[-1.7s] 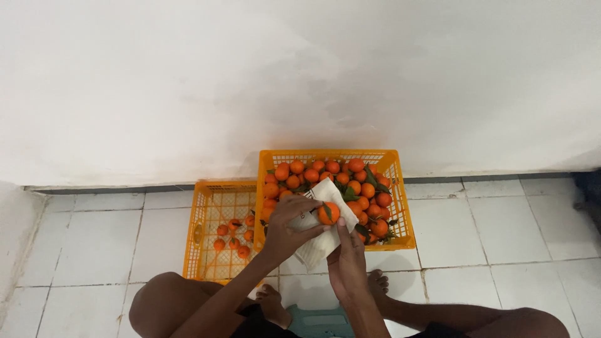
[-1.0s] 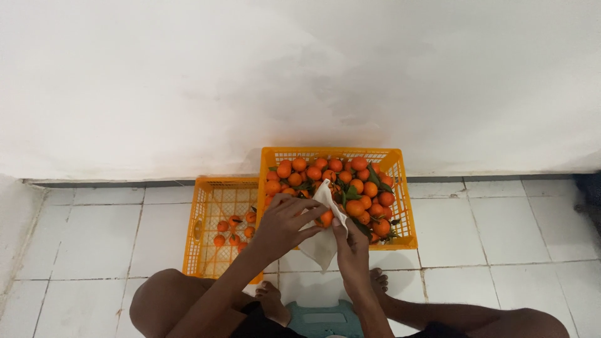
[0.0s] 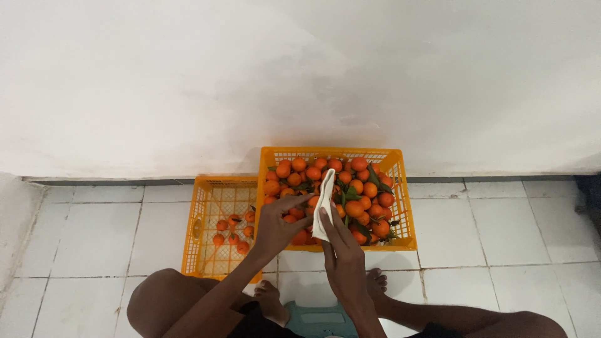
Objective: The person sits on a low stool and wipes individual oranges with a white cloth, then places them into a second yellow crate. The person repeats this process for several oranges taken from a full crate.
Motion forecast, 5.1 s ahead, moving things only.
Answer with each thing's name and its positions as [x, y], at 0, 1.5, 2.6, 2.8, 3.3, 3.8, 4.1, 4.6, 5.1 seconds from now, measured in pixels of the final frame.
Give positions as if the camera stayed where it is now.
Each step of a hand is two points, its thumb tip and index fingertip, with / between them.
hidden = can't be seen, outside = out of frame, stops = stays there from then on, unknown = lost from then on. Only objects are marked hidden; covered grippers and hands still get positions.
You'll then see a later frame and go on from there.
white cloth with printed lettering: [324, 205] [326, 208] [326, 207] [322, 215] [324, 227] [326, 229] [320, 236] [322, 232] [327, 207]
small orange: [315, 204] [322, 219] [316, 211] [322, 224] [325, 216] [332, 223] [331, 225] [322, 209] [315, 206]
left hand: [317, 219]/[314, 195] [324, 236]/[323, 209] [321, 227]/[317, 203] [327, 239]/[323, 214] [326, 231]/[322, 204] [331, 238]/[328, 212] [327, 238]/[326, 212] [325, 223]/[321, 200] [322, 222]/[317, 197]
right hand: [325, 237]/[323, 210] [332, 230]/[334, 204] [326, 233]/[329, 206] [332, 224]/[329, 203] [340, 227]/[328, 216] [350, 222]/[337, 216] [347, 223]/[331, 211] [350, 223]/[334, 214] [330, 233]/[327, 208]

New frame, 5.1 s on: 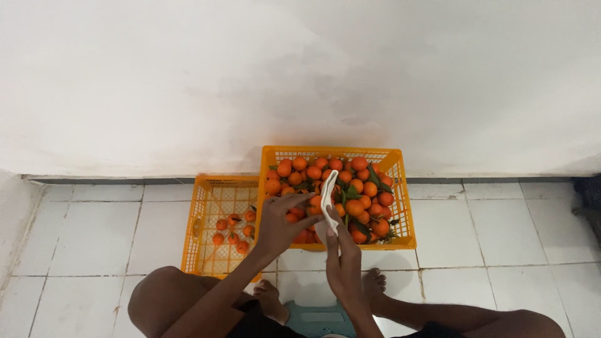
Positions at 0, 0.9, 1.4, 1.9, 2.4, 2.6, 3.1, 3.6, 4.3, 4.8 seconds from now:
white cloth with printed lettering: [328, 205] [322, 210] [327, 227] [333, 198] [326, 211] [323, 226] [330, 205] [325, 229] [328, 218] [326, 220]
small orange: [316, 204] [324, 229] [324, 215] [327, 215] [335, 225] [331, 216] [329, 224] [322, 222] [331, 229] [319, 216]
left hand: [322, 220]/[318, 195] [326, 245]/[324, 201] [326, 229]/[326, 203] [329, 229]/[326, 202] [332, 241]/[330, 213] [331, 231]/[328, 206] [331, 239]/[330, 212] [322, 235]/[325, 209] [329, 243]/[333, 218] [321, 227]/[324, 204]
right hand: [330, 230]/[328, 206] [333, 229]/[325, 208] [341, 224]/[329, 214] [340, 227]/[340, 204] [351, 219]/[335, 215] [348, 219]/[335, 213] [344, 223]/[336, 208] [337, 227]/[328, 220] [346, 220]/[335, 206] [339, 223]/[329, 210]

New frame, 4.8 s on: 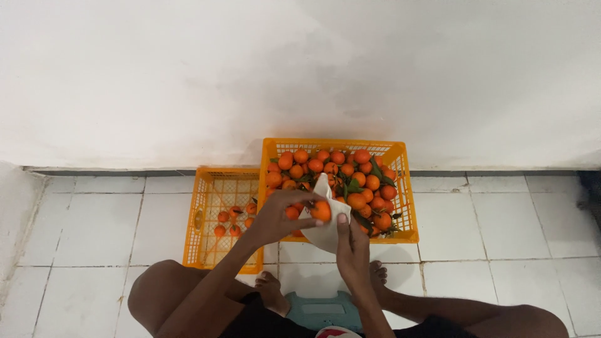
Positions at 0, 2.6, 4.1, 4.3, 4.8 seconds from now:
white cloth with printed lettering: [327, 216] [307, 200] [441, 232] [439, 233] [414, 228]
small orange: [320, 211] hidden [222, 250] stops
orange with a green leaf: [356, 201] [356, 201] [347, 193] [343, 188] [316, 177]
left hand: [322, 223]/[325, 200] [200, 218]/[180, 210] [352, 212]/[356, 199] [357, 208]/[356, 191] [321, 182]/[319, 169]
right hand: [341, 219]/[330, 205] [313, 217]/[335, 197] [473, 224]/[468, 213] [468, 225]/[463, 215] [439, 220]/[435, 209]

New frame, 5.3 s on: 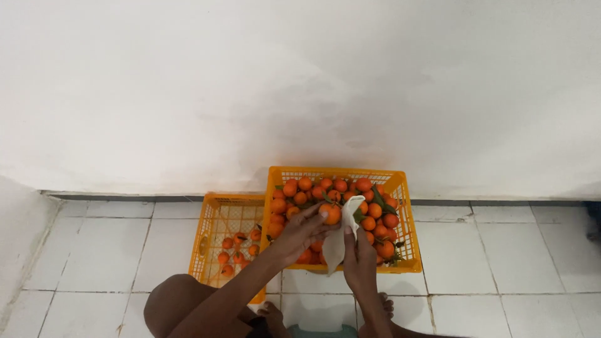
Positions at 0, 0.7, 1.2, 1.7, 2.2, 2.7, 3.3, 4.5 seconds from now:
white cloth with printed lettering: [342, 233] [337, 219] [335, 219] [331, 221] [329, 239] [333, 243] [330, 247] [333, 226]
orange with a green leaf: [330, 213] [321, 219] [318, 215] [317, 218] [323, 219] [328, 229] [330, 228] [320, 220]
left hand: [325, 214]/[328, 201] [325, 229]/[322, 209] [321, 224]/[315, 209] [319, 227]/[313, 215] [323, 228]/[323, 211] [325, 238]/[328, 217] [326, 237]/[331, 218] [323, 228]/[318, 213]
right hand: [346, 232]/[346, 247] [340, 246]/[338, 217] [328, 251]/[333, 220] [330, 253]/[330, 221] [341, 245]/[338, 225] [349, 239]/[358, 235] [350, 242]/[360, 236] [335, 253]/[332, 226]

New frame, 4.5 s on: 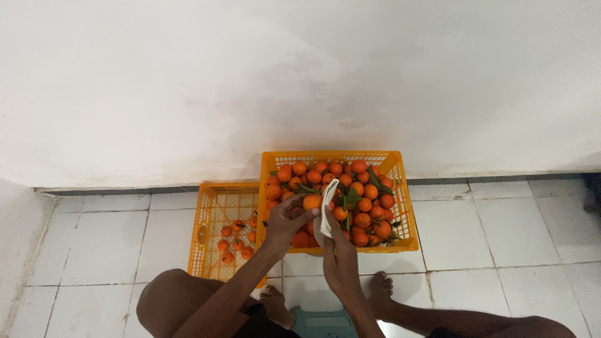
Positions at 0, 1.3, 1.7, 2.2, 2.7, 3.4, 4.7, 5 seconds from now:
white cloth with printed lettering: [327, 208] [335, 206] [327, 210] [328, 205] [324, 206] [319, 236] [316, 240] [321, 234]
orange with a green leaf: [313, 203] [325, 208] [315, 198] [314, 202] [312, 202] [316, 205] [327, 222] [325, 214]
left hand: [317, 211]/[312, 196] [321, 219]/[327, 202] [313, 207]/[310, 197] [319, 214]/[313, 194] [314, 213]/[308, 199] [318, 217]/[307, 208] [324, 237]/[324, 209] [325, 229]/[321, 201]
right hand: [329, 235]/[326, 208] [336, 224]/[343, 198] [325, 230]/[331, 204] [325, 231]/[329, 205] [320, 235]/[322, 208] [331, 231]/[329, 212] [342, 221]/[323, 214] [346, 222]/[343, 215]

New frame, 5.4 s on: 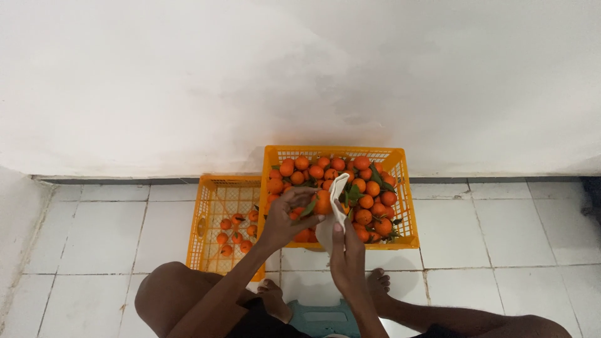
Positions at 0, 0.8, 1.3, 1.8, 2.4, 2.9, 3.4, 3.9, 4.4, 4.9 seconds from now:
white cloth with printed lettering: [334, 208] [329, 210] [336, 219] [322, 226] [332, 230] [331, 210] [334, 219] [328, 230] [330, 216] [332, 201]
orange with a green leaf: [322, 202] [329, 233] [328, 224] [319, 200] [331, 212] [320, 206] [329, 214] [326, 209] [321, 205] [318, 204]
left hand: [322, 216]/[318, 191] [324, 244]/[331, 221] [320, 236]/[327, 211] [319, 212]/[315, 188] [331, 226]/[328, 198] [325, 218]/[322, 196] [326, 224]/[327, 200] [319, 216]/[322, 201] [323, 214]/[319, 194] [322, 215]/[318, 195]
right hand: [337, 225]/[336, 200] [341, 220]/[324, 213] [351, 220]/[341, 210] [337, 223]/[335, 208] [349, 216]/[338, 204] [336, 222]/[335, 198] [346, 218]/[337, 205] [349, 222]/[348, 207] [342, 221]/[338, 203] [332, 225]/[332, 201]

